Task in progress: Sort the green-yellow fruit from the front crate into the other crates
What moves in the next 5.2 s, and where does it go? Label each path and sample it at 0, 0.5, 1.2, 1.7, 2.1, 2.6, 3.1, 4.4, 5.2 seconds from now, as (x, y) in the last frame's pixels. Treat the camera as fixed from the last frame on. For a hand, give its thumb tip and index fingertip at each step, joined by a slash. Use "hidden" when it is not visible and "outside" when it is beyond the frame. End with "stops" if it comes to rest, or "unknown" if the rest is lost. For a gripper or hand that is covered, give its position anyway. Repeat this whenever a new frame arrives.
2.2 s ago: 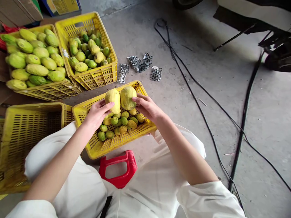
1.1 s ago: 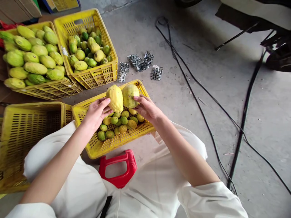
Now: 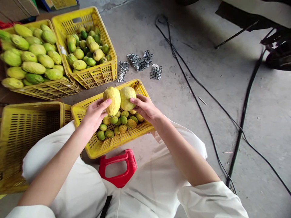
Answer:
pale yellow oblong fruit: (112, 101) (111, 97) (112, 98) (109, 98) (109, 99) (114, 102) (114, 101) (120, 103) (117, 103)
plump green-yellow fruit: (128, 98) (126, 100) (128, 101) (133, 98) (134, 97) (133, 97) (132, 92) (134, 93) (132, 98)
left hand: (114, 99)/(109, 99) (109, 93)/(105, 95) (115, 99)/(110, 99) (113, 100)/(103, 96) (115, 100)/(106, 97) (117, 103)/(110, 101) (114, 102)/(111, 101) (115, 104)/(111, 103) (117, 104)/(112, 102)
right hand: (126, 100)/(129, 96) (129, 98)/(131, 98) (125, 102)/(128, 96) (129, 101)/(135, 93) (131, 99)/(139, 90) (132, 96)/(139, 88) (140, 91)/(137, 89) (135, 91)/(136, 91) (129, 98)/(130, 95)

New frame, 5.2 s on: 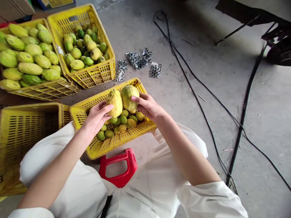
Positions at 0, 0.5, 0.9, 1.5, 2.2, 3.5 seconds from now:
right hand: (127, 98)/(129, 94) (130, 92)/(131, 95) (126, 96)/(129, 96) (129, 93)/(133, 95) stops

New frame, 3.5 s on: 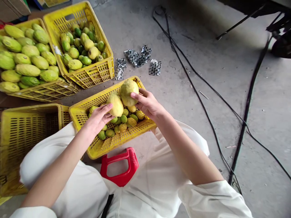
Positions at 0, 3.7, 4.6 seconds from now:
pale yellow oblong fruit: (115, 105) (73, 51) (82, 53)
left hand: (116, 104)/(110, 103) (71, 38)/(49, 36) (103, 121)/(102, 114)
right hand: (127, 92)/(129, 90) (125, 124)/(126, 120) (125, 124)/(126, 121)

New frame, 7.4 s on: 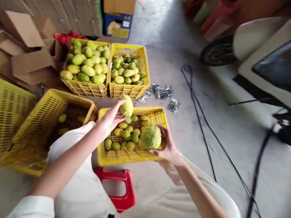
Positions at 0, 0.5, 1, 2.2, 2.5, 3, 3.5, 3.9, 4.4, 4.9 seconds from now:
ridged yellow-green fruit: (126, 105) (148, 119) (145, 109) (148, 110) (148, 107) (149, 109) (148, 113) (146, 113) (145, 111) (147, 110)
large bumpy green fruit: (151, 137) (179, 126) (178, 118) (176, 117) (176, 118) (178, 117) (171, 117) (169, 118) stops
left hand: (125, 100)/(124, 102) (148, 116)/(146, 112) (149, 107)/(145, 104) (152, 107)/(149, 103) (151, 104)/(148, 101) (153, 108)/(148, 104) (149, 112)/(146, 109) (148, 111)/(146, 106) (148, 108)/(146, 104) (147, 108)/(144, 106)
right hand: (149, 151)/(155, 127) (191, 137)/(175, 117) (181, 136)/(180, 109) (182, 124)/(175, 113) (182, 124)/(176, 110) (185, 122)/(180, 114) (181, 116)/(172, 115) (175, 116)/(171, 116) (174, 118)/(170, 116) (173, 119)/(170, 120)

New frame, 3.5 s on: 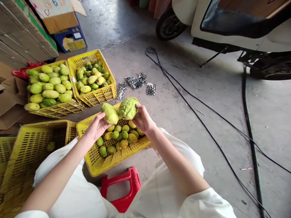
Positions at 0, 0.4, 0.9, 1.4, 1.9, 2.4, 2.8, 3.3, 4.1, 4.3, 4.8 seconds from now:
large bumpy green fruit: (128, 108) (126, 110) (125, 111) (124, 112) (127, 113) (128, 109) (128, 109) (128, 110) (127, 113) stops
left hand: (105, 113)/(105, 110) (105, 112)/(106, 107) (105, 109)/(105, 105) (103, 110)/(103, 108) (109, 111)/(106, 111) (111, 115)/(109, 114) (108, 115)/(108, 114) (112, 115)/(107, 113) (114, 116)/(109, 116) (111, 114)/(108, 116) (107, 114)/(107, 114)
right hand: (133, 104)/(130, 106) (127, 107)/(129, 107) (125, 110)/(127, 108) (127, 110)/(129, 111) (127, 112)/(129, 107) (134, 109)/(133, 106) (135, 107)/(133, 105) (130, 107)/(130, 104) (126, 112)/(128, 109) (127, 112)/(129, 110) (125, 114)/(127, 109)

